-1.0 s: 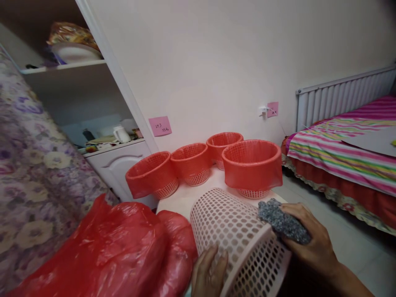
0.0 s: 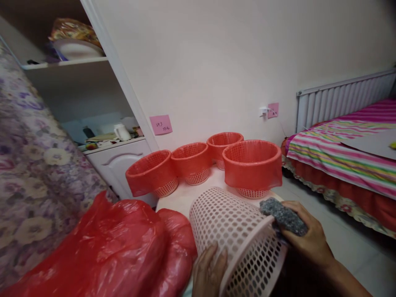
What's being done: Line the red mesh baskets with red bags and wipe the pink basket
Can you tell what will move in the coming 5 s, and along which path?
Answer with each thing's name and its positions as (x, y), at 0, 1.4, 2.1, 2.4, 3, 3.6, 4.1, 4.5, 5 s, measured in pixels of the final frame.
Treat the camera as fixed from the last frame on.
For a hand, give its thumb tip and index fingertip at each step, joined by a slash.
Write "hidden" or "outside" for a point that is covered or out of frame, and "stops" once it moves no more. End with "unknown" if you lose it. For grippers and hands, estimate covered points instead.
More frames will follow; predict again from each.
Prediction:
grey speckled cleaning cloth: (283, 217) (266, 226) (281, 217) (266, 224) (293, 228) (272, 216) (288, 228) (269, 214) (285, 249)
right hand: (278, 224)/(276, 208) (270, 236)/(266, 217) (277, 222)/(279, 211) (270, 233)/(265, 217) (283, 225)/(285, 217) (272, 224)/(269, 207) (278, 225)/(280, 217) (270, 221)/(265, 204) (275, 240)/(277, 234)

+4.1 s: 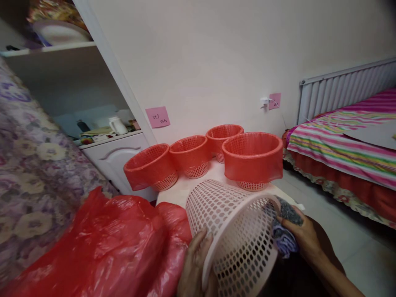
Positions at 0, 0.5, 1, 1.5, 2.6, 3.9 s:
pink mesh basket: (233, 233) (230, 232) (230, 232) (228, 231) (244, 223) (246, 230)
grey speckled cleaning cloth: (287, 220) (270, 208) (284, 240) (279, 262) (262, 264) (248, 284)
left hand: (209, 266)/(211, 241) (213, 266)/(216, 240) (215, 270)/(218, 245) (203, 261)/(204, 240) (224, 264)/(226, 243) (233, 274)/(235, 248)
right hand: (278, 218)/(279, 209) (270, 215)/(266, 198) (274, 231)/(276, 226) (275, 242)/(268, 235) (264, 252)/(248, 234) (249, 283)/(232, 262)

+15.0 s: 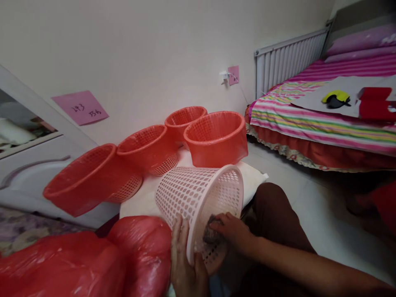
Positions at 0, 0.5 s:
pink mesh basket: (199, 210) (205, 203)
grey speckled cleaning cloth: (213, 230) (222, 226)
left hand: (190, 248)/(179, 221) (201, 244)/(182, 230)
right hand: (219, 236)/(209, 227) (234, 238)/(218, 219)

